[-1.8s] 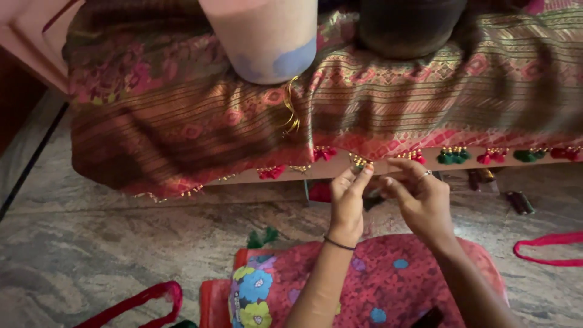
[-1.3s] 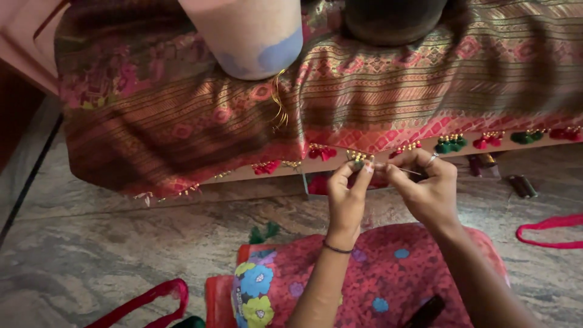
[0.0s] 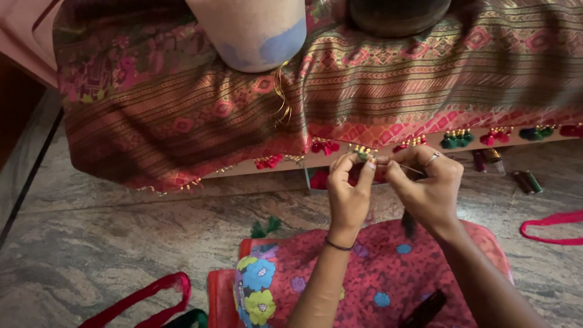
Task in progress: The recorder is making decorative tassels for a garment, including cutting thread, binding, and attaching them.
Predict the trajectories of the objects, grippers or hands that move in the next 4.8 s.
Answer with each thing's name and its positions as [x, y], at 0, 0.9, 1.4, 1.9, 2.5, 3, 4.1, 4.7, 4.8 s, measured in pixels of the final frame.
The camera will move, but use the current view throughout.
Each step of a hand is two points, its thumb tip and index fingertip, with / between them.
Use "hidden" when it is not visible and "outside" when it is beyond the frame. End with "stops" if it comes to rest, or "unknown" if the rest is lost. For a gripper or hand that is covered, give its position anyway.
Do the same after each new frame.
dark green thread bundle: [408, 221] [394, 198] [397, 208] [378, 169] [382, 201] [369, 174] [395, 184] [389, 201] [385, 210]
left hand: [371, 162]/[371, 159] [370, 163]/[371, 159] [370, 163]/[370, 160] [368, 160]/[374, 159] [373, 162]/[371, 160] [377, 161]/[371, 142] [405, 132]/[419, 130] [401, 145]/[416, 124] [403, 141]/[415, 131]
right hand: [393, 161]/[394, 160] [386, 159]/[391, 158] [391, 164]/[392, 158] [391, 162]/[390, 158] [383, 163]/[381, 156] [385, 152]/[388, 146] [423, 111]/[420, 107] [427, 111]/[423, 108] [419, 111]/[413, 104]

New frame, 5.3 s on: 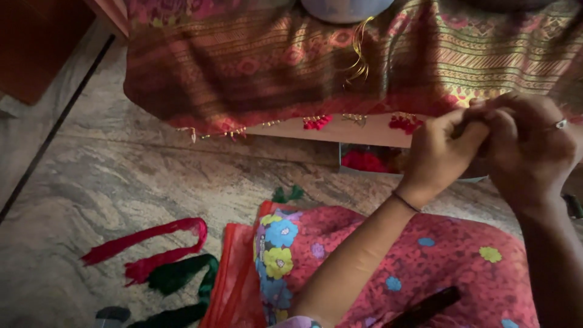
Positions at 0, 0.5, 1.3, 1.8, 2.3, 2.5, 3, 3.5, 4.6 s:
dark green thread bundle: [428, 200] [428, 194] [463, 126] [482, 90] [523, 81] [461, 141] [439, 201] [434, 163] [443, 149]
left hand: [483, 125]/[485, 124] [474, 115]/[483, 114] [452, 131]/[465, 138] [454, 139]/[468, 147] [455, 139]/[462, 125] [454, 138]/[443, 129] [448, 147]/[438, 148] [429, 150]/[418, 154] [440, 141]/[438, 143]
right hand: [494, 112]/[488, 112] [493, 101]/[487, 101] outside unknown

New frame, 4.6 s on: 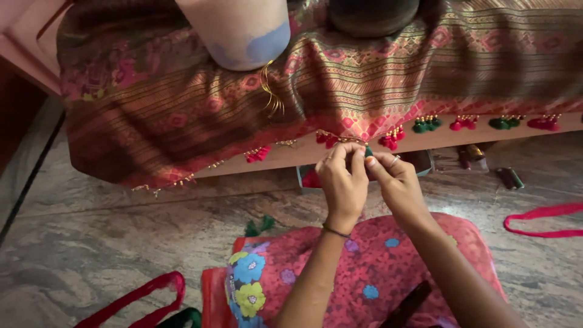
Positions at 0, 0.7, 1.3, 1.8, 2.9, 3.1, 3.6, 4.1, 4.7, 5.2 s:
dark green thread bundle: [368, 153] [370, 176] [378, 176] [360, 169] [357, 184] [360, 180] [365, 178] [364, 182] [357, 178] [364, 171]
dark brown comb: [407, 305] [407, 305] [407, 305] [407, 305] [407, 305] [407, 305] [390, 312] [396, 159] stops
left hand: [361, 147]/[361, 149] [362, 145]/[381, 146] [362, 150]/[371, 146] [357, 158]/[369, 158] [362, 149]/[371, 153] [360, 149]/[372, 148] [363, 146]/[375, 146] [360, 142]/[372, 145] [355, 142]/[366, 148] [364, 147]/[364, 146]
right hand: [370, 162]/[361, 158] [380, 159]/[369, 165] [387, 196]/[372, 206] [375, 169]/[368, 165] [368, 162]/[357, 159] [371, 180]/[365, 171] [386, 294]/[395, 292] [424, 164]/[397, 148] [413, 176]/[398, 165] [407, 158]/[390, 151]

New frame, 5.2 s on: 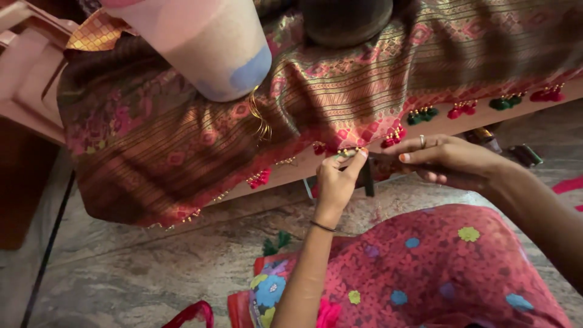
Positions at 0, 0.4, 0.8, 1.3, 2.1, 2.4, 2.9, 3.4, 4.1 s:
dark green thread bundle: [367, 177] [367, 189] [367, 184] [374, 194] [368, 189] [371, 196] [367, 186] [393, 200] [369, 203]
dark brown comb: [392, 161] [431, 226] [415, 280] stops
left hand: [363, 152]/[362, 151] [360, 157]/[370, 158] [368, 171]/[372, 167] [352, 163]/[357, 163] [357, 162]/[355, 158] [362, 164]/[356, 163] [355, 160]/[367, 159] [357, 158]/[368, 156] [359, 163]/[367, 155]
right hand: [408, 157]/[390, 152] [412, 215]/[403, 209] [374, 162]/[366, 157] [367, 171]/[357, 177] [367, 171]/[354, 175] [368, 172]/[355, 174] [373, 168]/[360, 179] [406, 202]/[383, 216] [386, 171]/[376, 160]

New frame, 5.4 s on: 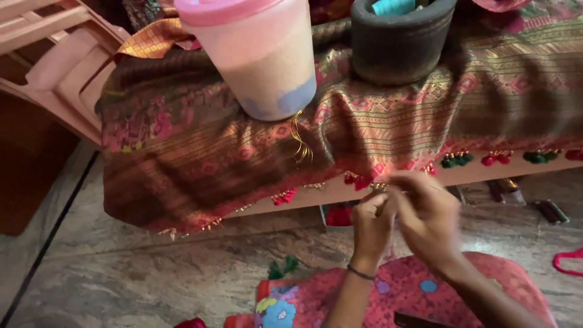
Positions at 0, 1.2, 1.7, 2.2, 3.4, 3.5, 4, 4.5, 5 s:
dark green thread bundle: hidden [389, 187] [385, 211] [388, 216] [392, 222] [392, 223] [392, 217] [390, 222] [379, 209]
short gold binding thread: hidden hidden hidden hidden [401, 198] [401, 196] [398, 190] [404, 188] [371, 189]
left hand: [394, 195]/[394, 191] [390, 191]/[392, 189] [384, 187]/[391, 189] [386, 192]/[394, 192] [391, 191]/[399, 190] [392, 192]/[398, 193] [391, 194]/[400, 191] [392, 196]/[393, 195] [386, 199]/[383, 195]
right hand: [392, 188]/[391, 175] [423, 297]/[417, 280] unknown

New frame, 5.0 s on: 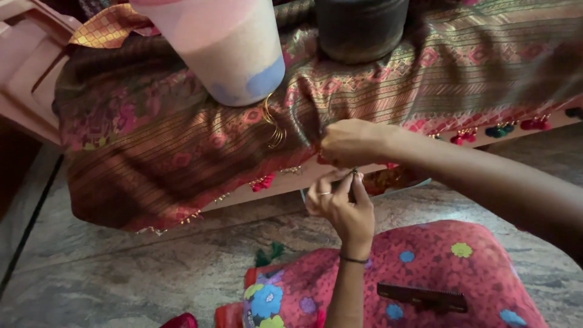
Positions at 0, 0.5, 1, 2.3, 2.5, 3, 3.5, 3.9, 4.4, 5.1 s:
dark green thread bundle: [353, 188] [362, 201] [348, 195] [346, 190] [347, 175] [360, 203] [353, 184] [371, 205] [365, 176] [368, 205]
short gold binding thread: [344, 169] [357, 172] [346, 142] [345, 174] [351, 167] [358, 172] [361, 165] [366, 169] [369, 166] [371, 171]
left hand: [359, 177]/[356, 173] [356, 176]/[364, 177] [355, 177]/[353, 176] [349, 180]/[347, 175] [349, 179]/[346, 175] [357, 178]/[363, 178] [363, 172]/[360, 171] [365, 174]/[363, 180] [380, 187]/[376, 174] [365, 175]/[364, 170]
right hand: [334, 163]/[336, 161] [359, 180]/[357, 176] [359, 179]/[349, 167] [338, 174]/[331, 165] [360, 182]/[349, 172] [362, 180]/[358, 174] [379, 176]/[371, 167] [374, 169]/[370, 169] [377, 163]/[373, 165] [379, 171]/[379, 171]

